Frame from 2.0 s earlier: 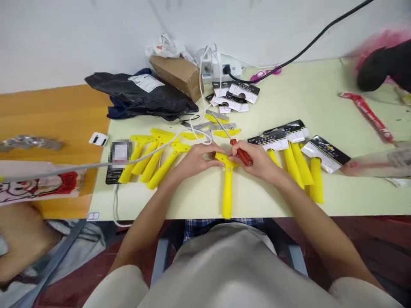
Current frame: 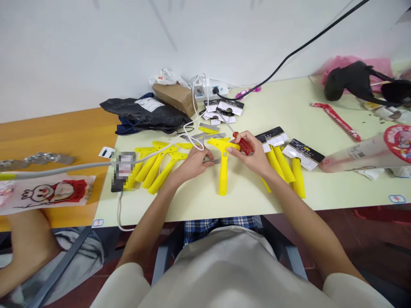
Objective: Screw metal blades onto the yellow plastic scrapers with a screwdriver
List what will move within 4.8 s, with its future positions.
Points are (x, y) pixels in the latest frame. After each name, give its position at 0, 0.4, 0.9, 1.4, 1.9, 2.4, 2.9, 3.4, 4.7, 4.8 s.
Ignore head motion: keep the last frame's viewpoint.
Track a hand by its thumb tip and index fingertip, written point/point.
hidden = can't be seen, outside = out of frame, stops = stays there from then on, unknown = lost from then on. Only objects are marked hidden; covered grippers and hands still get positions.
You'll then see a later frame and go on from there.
red-handled screwdriver: (240, 141) (241, 142) (239, 145) (242, 139) (242, 141) (240, 142) (241, 140) (246, 137) (259, 131) (264, 129)
yellow plastic scraper: (224, 160) (225, 161) (229, 166) (235, 161) (234, 162) (234, 163) (234, 162) (238, 158) (234, 149) (236, 146)
metal blade: (207, 158) (213, 125) (226, 141) (225, 139) (224, 143) (223, 145) (226, 143) (230, 138) (233, 128) (236, 124)
metal blade: (205, 161) (202, 153) stops
left hand: (214, 163)/(212, 161) (210, 134)/(206, 132) (221, 149)/(218, 149) (222, 144)/(221, 149) (219, 149)/(217, 153) (219, 154)/(220, 147) (221, 149)/(222, 147) (222, 150)/(225, 140) (191, 157)/(191, 155) (188, 165)/(187, 163)
right hand: (228, 154)/(237, 144) (229, 156)/(238, 145) (223, 157)/(235, 146) (228, 150)/(240, 141) (226, 153)/(238, 144) (224, 156)/(237, 146) (226, 151)/(239, 144) (231, 144)/(244, 139) (244, 135)/(257, 132) (249, 133)/(262, 130)

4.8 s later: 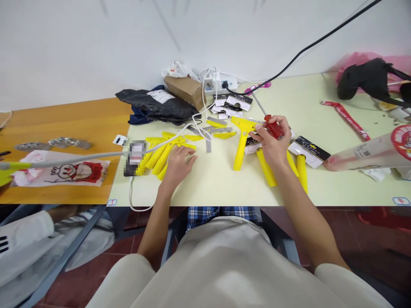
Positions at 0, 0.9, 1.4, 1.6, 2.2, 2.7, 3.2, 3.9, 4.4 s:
red-handled screwdriver: (271, 123) (275, 122) (273, 121) (268, 124) (254, 130) (252, 130) (252, 130) (274, 123) (274, 123)
yellow plastic scraper: (242, 139) (248, 139) (247, 140) (245, 145) (236, 152) (237, 154) (239, 153) (250, 142) (250, 143)
metal blade: (244, 118) (250, 117) (248, 119) (243, 123) (234, 132) (232, 133) (233, 132) (249, 120) (250, 122)
left hand: (195, 155)/(195, 154) (228, 143)/(227, 143) (222, 132)/(220, 132) (222, 133)/(218, 132) (229, 137)/(224, 134) (226, 139)/(226, 133) (226, 139)/(226, 131) (227, 132)/(224, 126) (223, 128)/(225, 124)
right hand: (256, 127)/(269, 125) (260, 124)/(273, 123) (259, 124)/(269, 125) (254, 127)/(264, 126) (240, 136)/(251, 132) (240, 137)/(250, 132) (240, 135)/(250, 132) (258, 124)/(271, 123) (259, 125)/(270, 124)

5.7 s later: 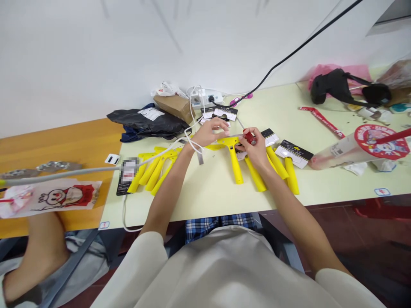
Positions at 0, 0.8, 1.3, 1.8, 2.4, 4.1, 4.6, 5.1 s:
red-handled screwdriver: (247, 134) (241, 136) (236, 139) (239, 138) (257, 131) hidden hidden hidden
yellow plastic scraper: (233, 155) (230, 161) (229, 164) (230, 162) (237, 149) (201, 155) (199, 153) (194, 149)
metal blade: (230, 137) hidden hidden hidden (236, 130) (210, 133) (205, 131) (200, 127)
left hand: (229, 132)/(227, 132) (234, 145)/(233, 135) (229, 150)/(232, 141) (230, 144)/(234, 138) (231, 152)/(231, 134) (202, 159)/(200, 140) (201, 154)/(197, 138) (197, 150)/(192, 134)
right hand: (237, 136)/(244, 135) (230, 140)/(239, 137) (227, 145)/(234, 142) (229, 142)/(238, 140) (246, 132)/(255, 132) unknown

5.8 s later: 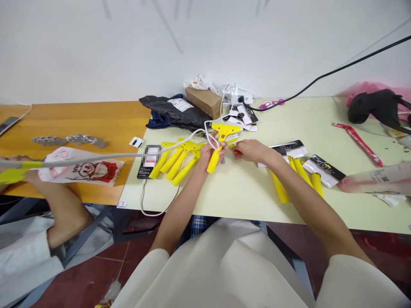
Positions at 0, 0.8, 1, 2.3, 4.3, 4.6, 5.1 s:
red-handled screwdriver: (237, 151) (238, 151) (239, 151) (231, 127) hidden (297, 113) (291, 115)
yellow plastic scraper: (218, 145) (219, 146) (219, 145) (223, 150) (231, 153) stops
left hand: (219, 145)/(217, 131) (221, 145)/(219, 131) (221, 144)/(216, 129) (227, 146)/(224, 133) (235, 149)/(232, 140) (238, 152)/(236, 141) (239, 153)/(237, 141)
right hand: (239, 156)/(238, 156) (239, 157)/(239, 156) (241, 158)/(241, 155) (230, 131)/(228, 133) unknown

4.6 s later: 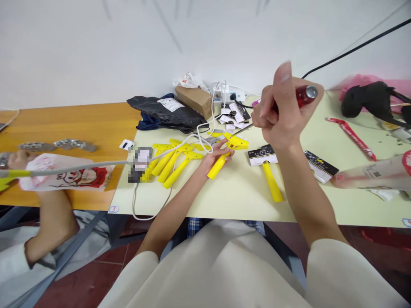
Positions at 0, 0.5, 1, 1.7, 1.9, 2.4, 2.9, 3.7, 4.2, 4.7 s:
red-handled screwdriver: (276, 110) (271, 112) (273, 112) (268, 117) (270, 116) (269, 116) (276, 115) (258, 111) (253, 98) (255, 107)
right hand: (283, 60)/(269, 116) (269, 70)/(262, 118) (270, 75)/(261, 120) (263, 86)/(259, 128) (265, 87)/(261, 127) (263, 87)/(259, 126) (274, 78)/(266, 127) (263, 90)/(250, 100) (238, 102)/(253, 72) (246, 124)/(247, 80)

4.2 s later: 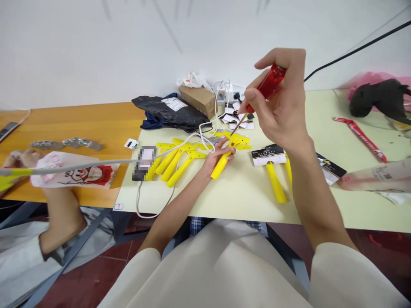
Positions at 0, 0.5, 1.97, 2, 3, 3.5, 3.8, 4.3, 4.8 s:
red-handled screwdriver: (258, 98) (260, 106) (260, 105) (260, 105) (266, 103) (264, 103) (261, 106) (258, 107) (255, 107)
right hand: (242, 101)/(258, 71) (251, 124)/(252, 78) (254, 114)/(254, 83) (253, 115)/(253, 83) (260, 113)/(262, 68) (258, 111)/(256, 64) (255, 111)/(255, 74) (253, 118)/(252, 78) (247, 116)/(246, 87)

